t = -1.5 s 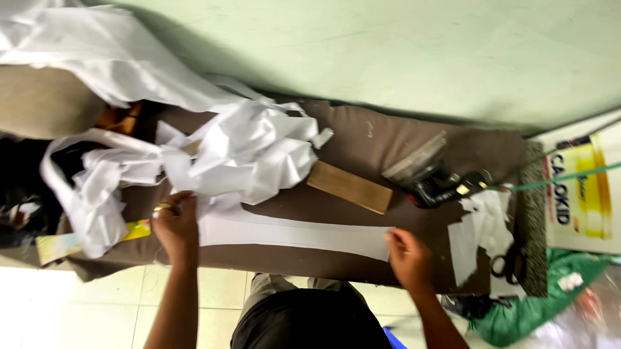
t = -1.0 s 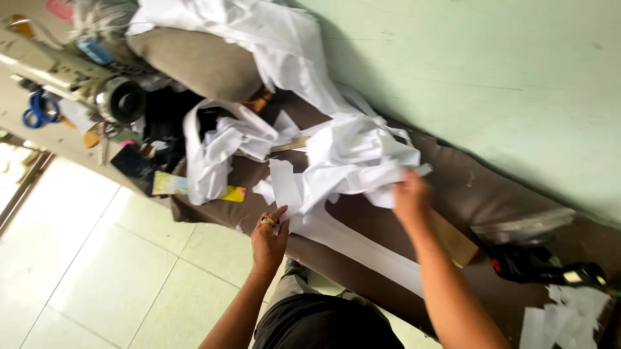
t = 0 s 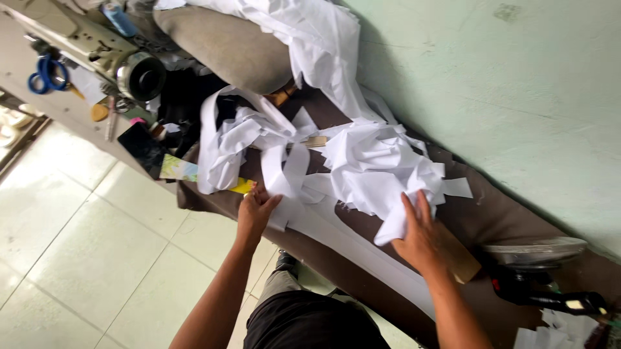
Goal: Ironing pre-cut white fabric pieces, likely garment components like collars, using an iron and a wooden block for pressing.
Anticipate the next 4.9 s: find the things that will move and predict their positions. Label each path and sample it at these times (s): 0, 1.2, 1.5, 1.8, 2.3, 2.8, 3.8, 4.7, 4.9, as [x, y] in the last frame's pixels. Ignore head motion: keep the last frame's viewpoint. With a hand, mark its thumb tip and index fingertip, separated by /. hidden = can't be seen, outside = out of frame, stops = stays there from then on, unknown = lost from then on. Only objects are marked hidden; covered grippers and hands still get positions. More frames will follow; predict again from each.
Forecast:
crumpled white fabric bundle: [378, 173] [366, 172] [356, 146] [309, 124] stops
narrow white fabric strip: hidden [445, 180] [511, 258] [509, 311] [410, 288] [383, 281] [390, 279] [373, 267] [378, 275]
left hand: [277, 196]/[269, 193] [370, 207]/[360, 215] [324, 147]/[326, 146] [275, 117]/[271, 111] [391, 268]/[406, 302] [361, 233]/[357, 228] [394, 261]/[392, 260] [320, 223]/[303, 199] [312, 227]/[304, 206]
right hand: [398, 235]/[401, 194] [450, 179]/[452, 181] [565, 260]/[567, 264] [530, 297]/[525, 297] [413, 292]/[417, 303] outside outside [433, 327]/[432, 321] [441, 325]/[441, 322]

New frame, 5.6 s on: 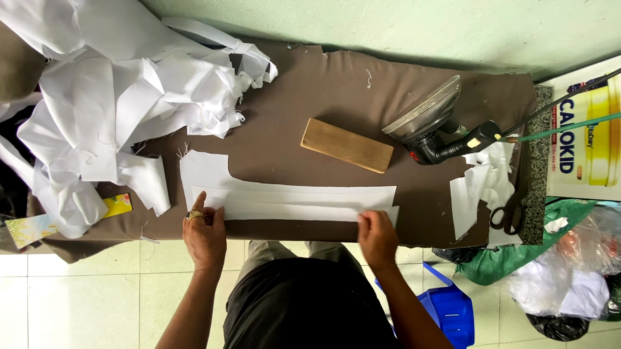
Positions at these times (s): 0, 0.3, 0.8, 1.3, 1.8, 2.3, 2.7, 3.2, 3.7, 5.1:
narrow white fabric strip: [296, 211] [369, 211] [360, 212] [322, 227] [327, 222] [325, 218] [321, 216] [330, 197] [285, 190] [279, 198]
left hand: [222, 210]/[204, 195] [256, 208]/[257, 197] [355, 230]/[347, 226] [305, 232]/[331, 206] [336, 224]/[334, 213] [330, 217]/[333, 206] [324, 203]/[324, 211] [244, 214]/[243, 201] [296, 212]/[294, 209] [106, 262]/[110, 261]
right hand: [364, 216]/[369, 217] [424, 229]/[424, 228] [394, 220]/[394, 221] [377, 229]/[373, 206] [348, 202]/[346, 184] [381, 202]/[382, 199] [418, 230]/[421, 205] [419, 179]/[422, 181] [370, 185]/[373, 187] [352, 205]/[356, 205]

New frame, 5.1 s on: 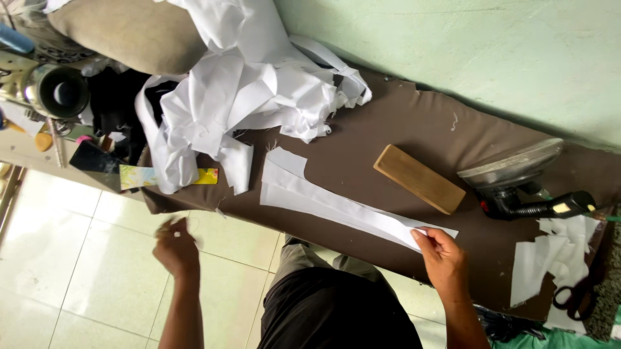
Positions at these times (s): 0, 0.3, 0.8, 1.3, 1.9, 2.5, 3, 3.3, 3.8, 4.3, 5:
narrow white fabric strip: [344, 208] [398, 220] [350, 219] stops
left hand: [181, 222]/[184, 222] [401, 217]/[398, 194] [278, 203]/[278, 191] [272, 189]/[271, 175] [318, 251]/[317, 227] [328, 198]/[315, 192] [308, 229]/[296, 201] [311, 228]/[293, 198] [344, 252]/[343, 217] [348, 250]/[347, 215] [369, 260]/[372, 224]
right hand: [415, 235]/[417, 235] [423, 221]/[425, 215] [435, 244]/[438, 248] [434, 238]/[444, 244] [436, 239]/[444, 242] [436, 240]/[443, 243] [436, 239]/[443, 242] [435, 237]/[442, 240] [436, 240]/[443, 243] [437, 239]/[445, 244] [392, 262]/[412, 236]

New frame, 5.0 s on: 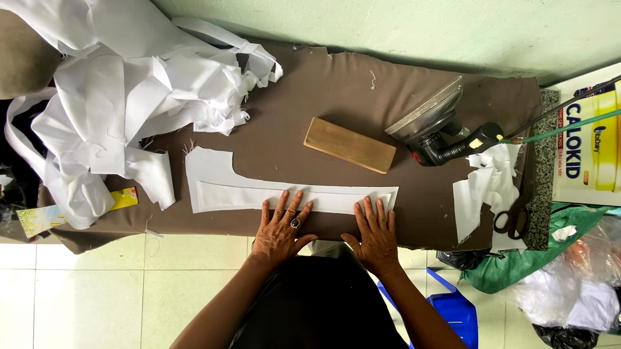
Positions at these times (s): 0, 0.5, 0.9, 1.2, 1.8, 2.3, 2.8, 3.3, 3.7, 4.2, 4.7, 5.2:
steam iron with black handle: [436, 126] [436, 126] [436, 126] [436, 126] [436, 126] [442, 123] [407, 220] [383, 213] [365, 210] [346, 206] [347, 206] [370, 208]
left hand: [318, 239]/[312, 203] [338, 232]/[339, 207] [339, 232]/[336, 207] [340, 233]/[339, 204] [340, 234]/[341, 205] [344, 232]/[341, 204] [342, 234]/[339, 204] [318, 230]/[301, 197] [310, 228]/[292, 195] [278, 213]/[248, 188] [268, 196]/[222, 185] [270, 194]/[219, 185]
right hand: [341, 234]/[355, 204] [341, 235]/[355, 203] [342, 236]/[356, 204] [346, 233]/[361, 202] [424, 196]/[449, 179] [442, 141]/[455, 143] [406, 224]/[412, 213] [379, 218]/[385, 205] [361, 213]/[367, 202] [344, 211]/[353, 202] [344, 210]/[354, 202] [369, 214]/[377, 204]

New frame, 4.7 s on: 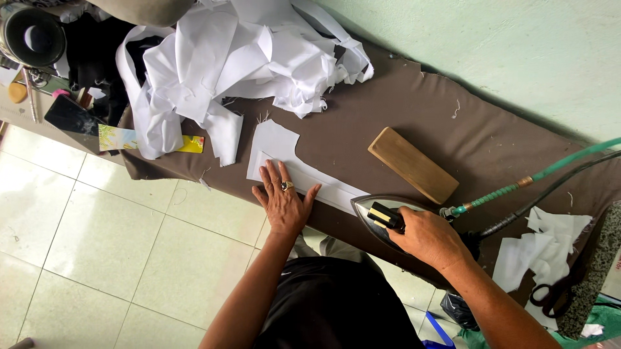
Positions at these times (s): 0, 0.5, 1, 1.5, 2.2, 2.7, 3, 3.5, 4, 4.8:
steam iron with black handle: [395, 223] [416, 232] [405, 229] [392, 223] [398, 224] [399, 223] [396, 222] [380, 217] [376, 213] [375, 214]
left hand: [320, 187]/[281, 162] [323, 186]/[279, 161] [321, 187]/[278, 160] [317, 188]/[296, 165] [346, 208]/[344, 207] [337, 222]/[334, 197] [327, 212]/[308, 180] [313, 203]/[292, 173] [307, 201]/[285, 171] [217, 240]/[213, 248]
right hand: [392, 226]/[402, 221] [414, 238]/[424, 231] [400, 237]/[413, 229] [388, 226]/[399, 219] [394, 225]/[404, 218] [395, 227]/[405, 219] [392, 225]/[402, 219] [376, 220]/[388, 213] [370, 217]/[383, 212] [372, 220]/[388, 216]

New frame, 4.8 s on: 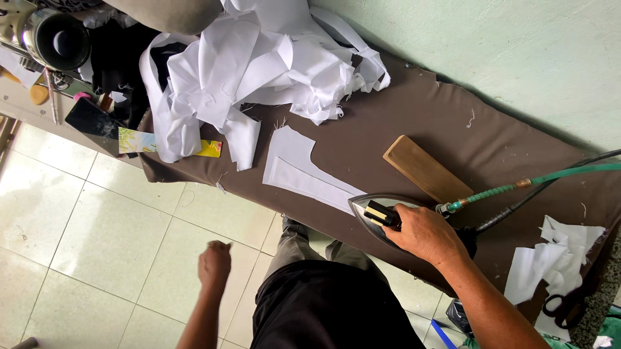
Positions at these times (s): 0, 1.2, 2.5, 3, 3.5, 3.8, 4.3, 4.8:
steam iron with black handle: [390, 220] [429, 239] [377, 213] [374, 212] stops
left hand: [229, 242]/[224, 250] [354, 235]/[355, 199] [322, 208]/[306, 179] [311, 199]/[285, 172] [312, 200]/[286, 172] [318, 187]/[286, 162] stops
right hand: [387, 226]/[403, 223] [426, 247]/[437, 240] [372, 218]/[385, 211] [370, 216]/[380, 207] [369, 215]/[381, 207] stops

